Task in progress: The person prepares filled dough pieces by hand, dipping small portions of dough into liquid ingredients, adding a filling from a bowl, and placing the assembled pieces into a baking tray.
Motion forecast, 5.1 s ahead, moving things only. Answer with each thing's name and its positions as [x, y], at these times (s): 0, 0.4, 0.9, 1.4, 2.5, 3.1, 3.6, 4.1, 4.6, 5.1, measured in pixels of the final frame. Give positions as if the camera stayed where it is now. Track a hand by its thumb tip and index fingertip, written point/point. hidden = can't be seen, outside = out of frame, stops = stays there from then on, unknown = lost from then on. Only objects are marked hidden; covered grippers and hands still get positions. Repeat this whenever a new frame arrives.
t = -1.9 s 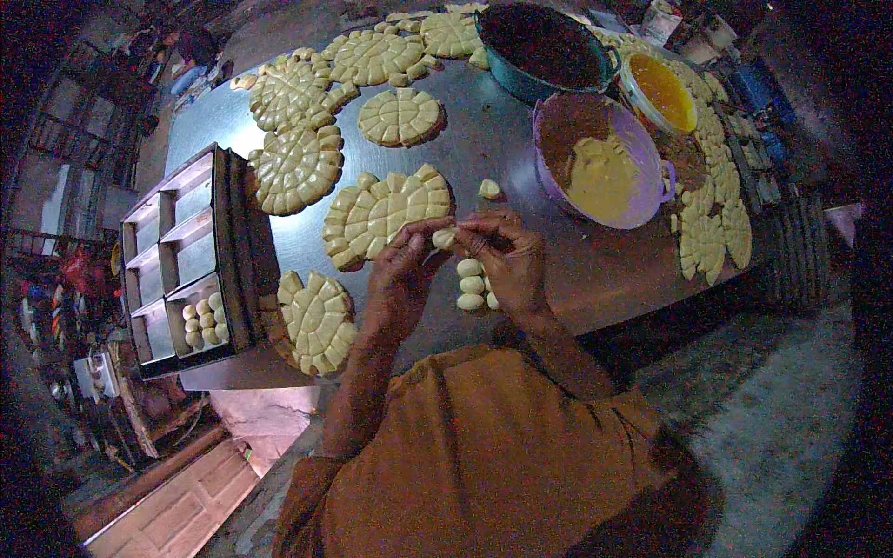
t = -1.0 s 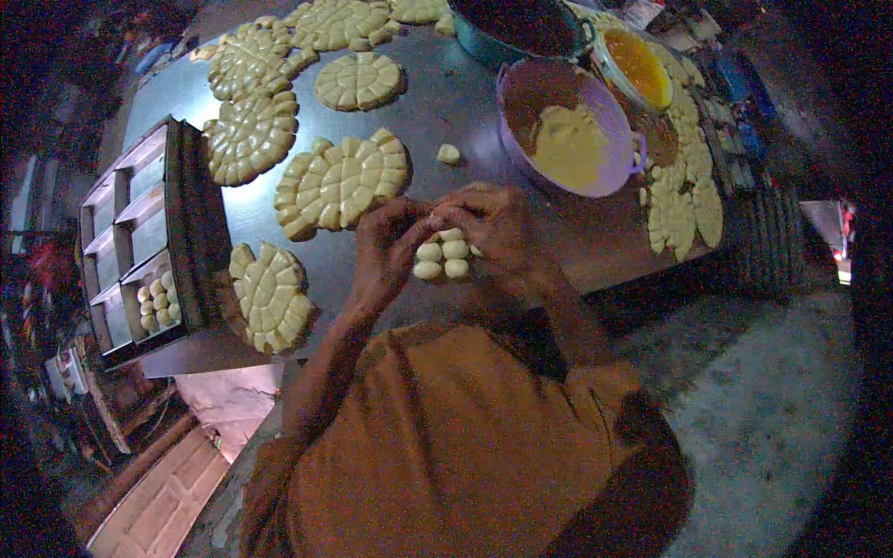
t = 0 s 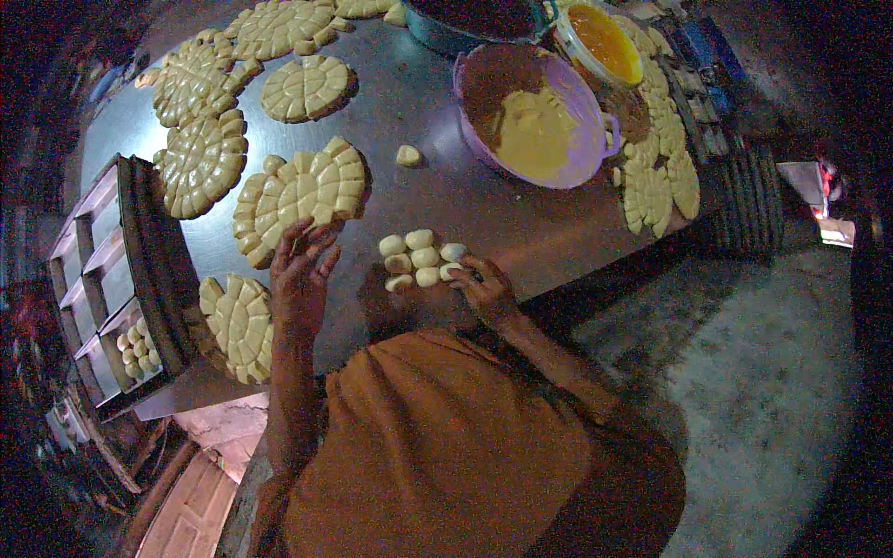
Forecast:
dough piece with dark filling: [407, 156] [412, 150] [446, 104] [504, 36] [464, 2] [400, 180] [364, 207] [364, 256] [361, 230] [360, 228]
left hand: [325, 252]/[313, 222] [329, 240]/[321, 219] [468, 193]/[469, 166] [377, 208]/[380, 198] [328, 215]/[335, 212] [378, 215]/[385, 202] [370, 217]/[358, 198] [364, 222]/[373, 207] [359, 228]/[358, 209] [362, 214]/[367, 202]
right hand: [462, 281]/[453, 269] [414, 166]/[418, 153] [468, 216]/[464, 202] [471, 87]/[457, 68] [452, 12]/[436, 2] [406, 200]/[396, 142] [403, 252]/[382, 219] [407, 241]/[387, 216] [377, 228]/[380, 209] [380, 249]/[376, 233]

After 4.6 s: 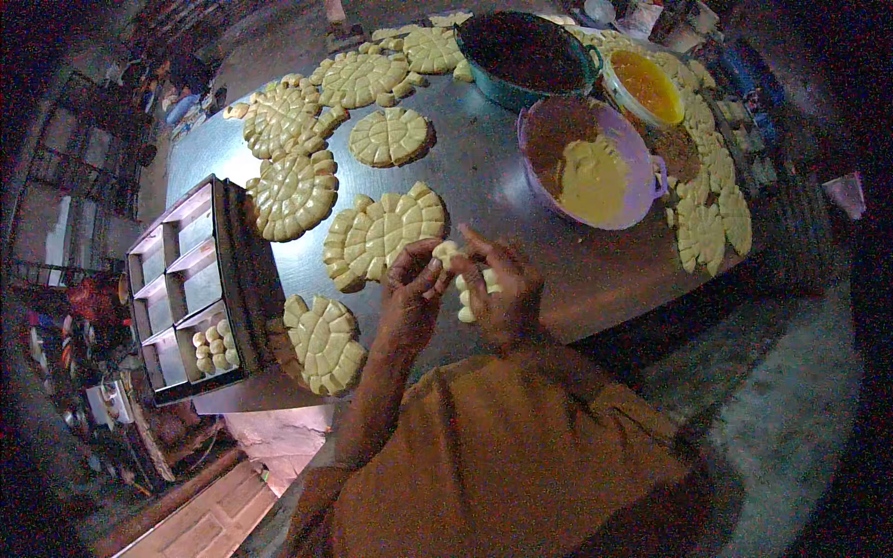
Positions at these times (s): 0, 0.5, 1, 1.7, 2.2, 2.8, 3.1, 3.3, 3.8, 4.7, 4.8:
dough piece with dark filling: [446, 254] [449, 249] [471, 257] [536, 257] hidden hidden hidden hidden hidden hidden hidden
cluster of filled dough balls: [477, 294] [477, 294] [477, 294] [477, 294] [507, 288] [496, 295] [499, 295] [502, 299] [508, 282] [216, 277] [216, 279]
left hand: [440, 260]/[439, 245] [443, 249]/[447, 239] [465, 263]/[466, 260] [515, 269]/[515, 236] [507, 293]/[510, 271] [475, 315]/[475, 271] [487, 309]/[484, 280] [492, 308]/[495, 283] [496, 289]/[497, 262] [217, 293]/[212, 268] [217, 298]/[209, 268]
right hand: [456, 260]/[459, 244] [457, 279]/[455, 264] [477, 252]/[474, 244] [542, 260]/[537, 244] [525, 275]/[516, 268] [494, 323]/[490, 268] [496, 317]/[490, 271] [503, 316]/[497, 273] [519, 296]/[508, 269] [218, 293]/[207, 265] [219, 295]/[206, 263]

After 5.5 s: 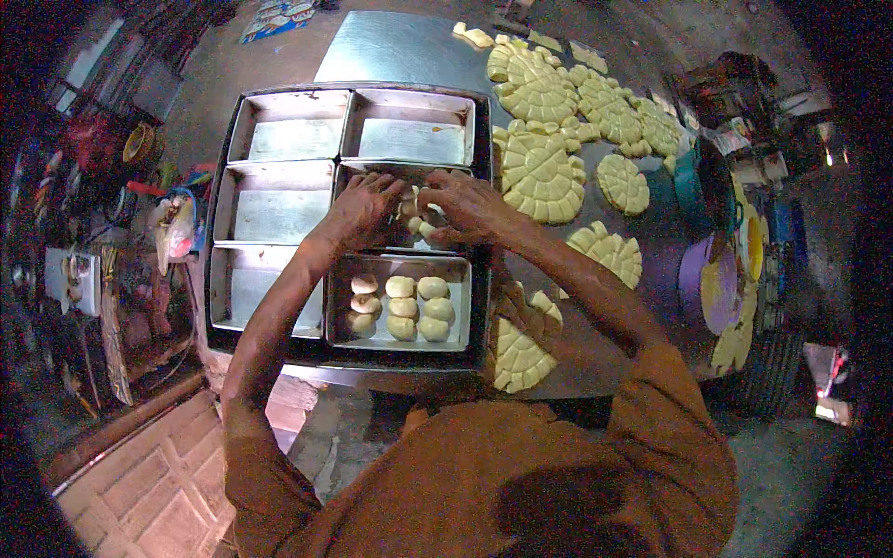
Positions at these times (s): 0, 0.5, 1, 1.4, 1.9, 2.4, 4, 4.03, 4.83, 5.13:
small round scored dough slab: [622, 184] [622, 184] [622, 184] [602, 174] [621, 182] [702, 295] [675, 348] [680, 349] [693, 350] [691, 348]
angular dough piece: hidden hidden hidden hidden hidden hidden hidden hidden [732, 343] [767, 354]
left hand: [399, 229]/[406, 183] [380, 224]/[391, 180] [530, 177]/[522, 179] [578, 148]/[568, 128] [609, 157]/[602, 154] [692, 277]/[687, 270] [671, 337]/[667, 328] [675, 337]/[672, 328] [676, 329]/[674, 326] [670, 319]/[666, 319]
right hand: [438, 236]/[422, 209] [425, 226]/[402, 200] [601, 197]/[606, 189] [609, 171]/[620, 173] [638, 172]/[636, 170] [692, 286]/[695, 283] [669, 337]/[670, 332] [675, 340]/[674, 334] [734, 349]/[734, 339] [763, 352]/[765, 343]

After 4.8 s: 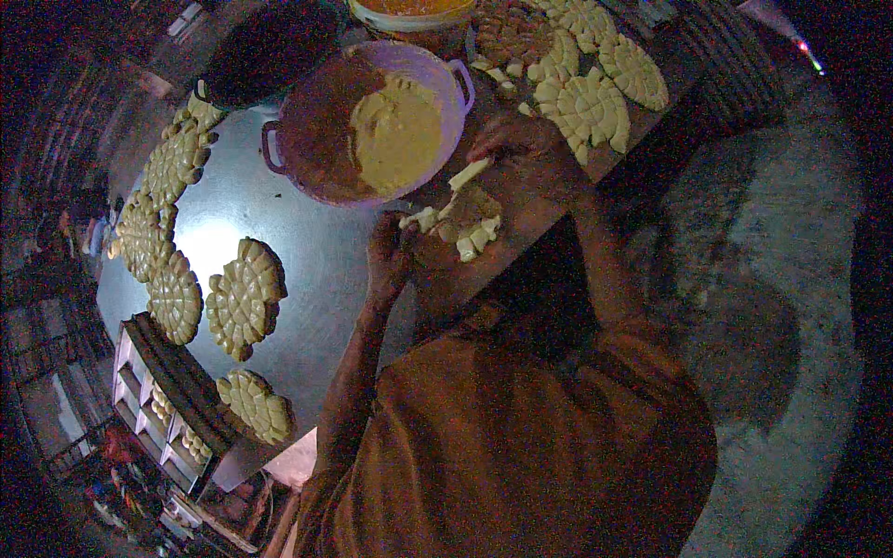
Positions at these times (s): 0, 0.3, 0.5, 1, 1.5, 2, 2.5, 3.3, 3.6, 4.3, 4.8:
angular dough piece: [470, 173] [591, 97] [527, 175] stops
dough piece with yellow filling: hidden [388, 227] [367, 232] [355, 258] [378, 226] stops
dough piece with yellow filling: hidden hidden hidden [406, 233] [410, 210] [400, 184] [394, 165] [403, 194] [350, 203] [319, 237] [333, 278]
left hand: [412, 225]/[412, 221] [386, 229]/[389, 229] [357, 234]/[363, 233] [347, 259]/[356, 254] [379, 228]/[373, 214] [410, 295]/[397, 269] [331, 284]/[338, 266] [301, 294]/[308, 288] [329, 259]/[359, 244] [284, 255]/[299, 243] [327, 291]/[322, 273]
right hand: [496, 172]/[480, 154] [603, 92]/[595, 70] [543, 158]/[547, 135] [420, 238]/[403, 220] [412, 225]/[408, 197] [399, 279]/[385, 255] [398, 164]/[387, 156] [408, 189]/[399, 190] [347, 199]/[324, 190] [344, 249]/[323, 224] [335, 270]/[315, 258]

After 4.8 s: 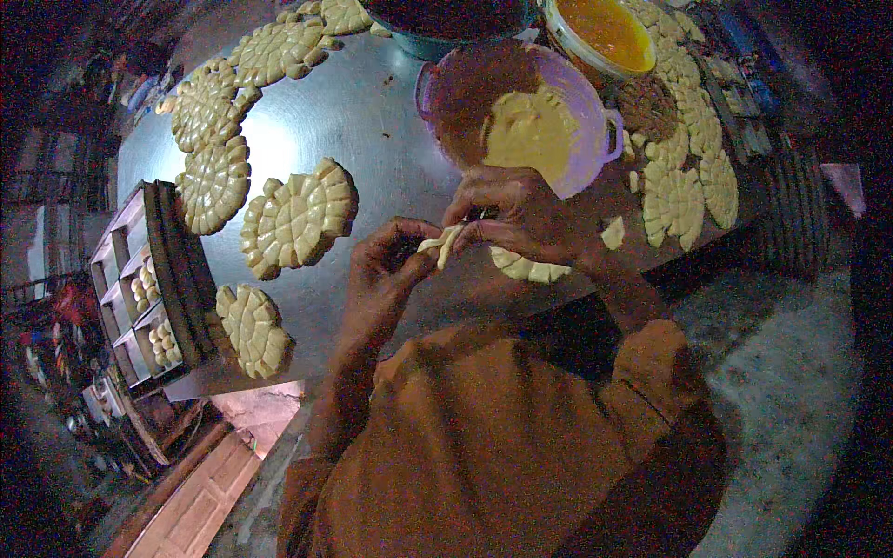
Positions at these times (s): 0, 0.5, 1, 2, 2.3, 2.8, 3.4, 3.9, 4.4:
dough piece with yellow filling: [476, 216] [476, 216] [476, 216] [476, 216] [476, 216] [476, 216] [468, 217] [493, 184] [521, 147]
dough piece with yellow filling: [444, 244] [403, 217] [409, 230] [425, 250] [425, 257] [398, 280] [393, 272] stops
left hand: [435, 254]/[436, 234] [386, 226]/[396, 219] [412, 232]/[411, 209] [418, 255]/[423, 247] [411, 258]/[412, 254] [398, 292]/[364, 237] [301, 302]/[291, 277] [464, 273]/[465, 255] [409, 254]/[410, 235]
right hand: [462, 239]/[450, 218] [416, 257]/[396, 229] [432, 234]/[431, 216] [432, 244]/[425, 237] [428, 250]/[431, 248] [424, 275]/[407, 253] [469, 227]/[473, 195] [455, 299]/[443, 276] [535, 166]/[524, 149]

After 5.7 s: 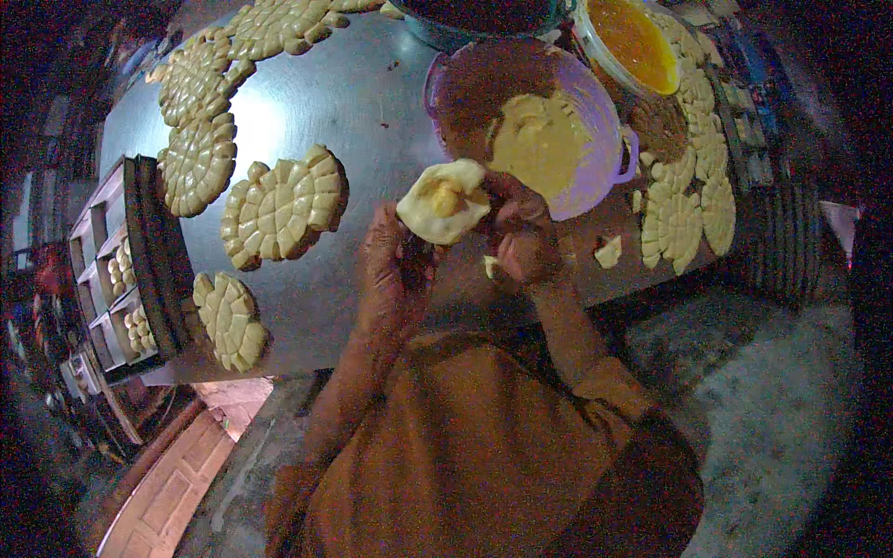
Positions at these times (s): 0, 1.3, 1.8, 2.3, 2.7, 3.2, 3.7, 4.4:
angular dough piece: [608, 251] [608, 251] [608, 251] [608, 251] [608, 251] [608, 251] [608, 251] [526, 307]
dough piece with yellow filling: [444, 202] [396, 264] [385, 260] [374, 277] [358, 313] [380, 292] [391, 291] [391, 291]
left hand: [404, 216]/[416, 207] [391, 258]/[389, 223] [387, 239]/[393, 221] [379, 259]/[376, 242] [376, 296]/[340, 240] [294, 307]/[299, 274] [332, 296]/[332, 281] [536, 324]/[538, 294]
right hand: [478, 213]/[475, 170] [426, 251]/[421, 229] [424, 267]/[404, 258] [390, 257]/[391, 244] [386, 278]/[380, 241] [404, 294]/[387, 283] [576, 250]/[574, 233] [549, 312]/[544, 296]

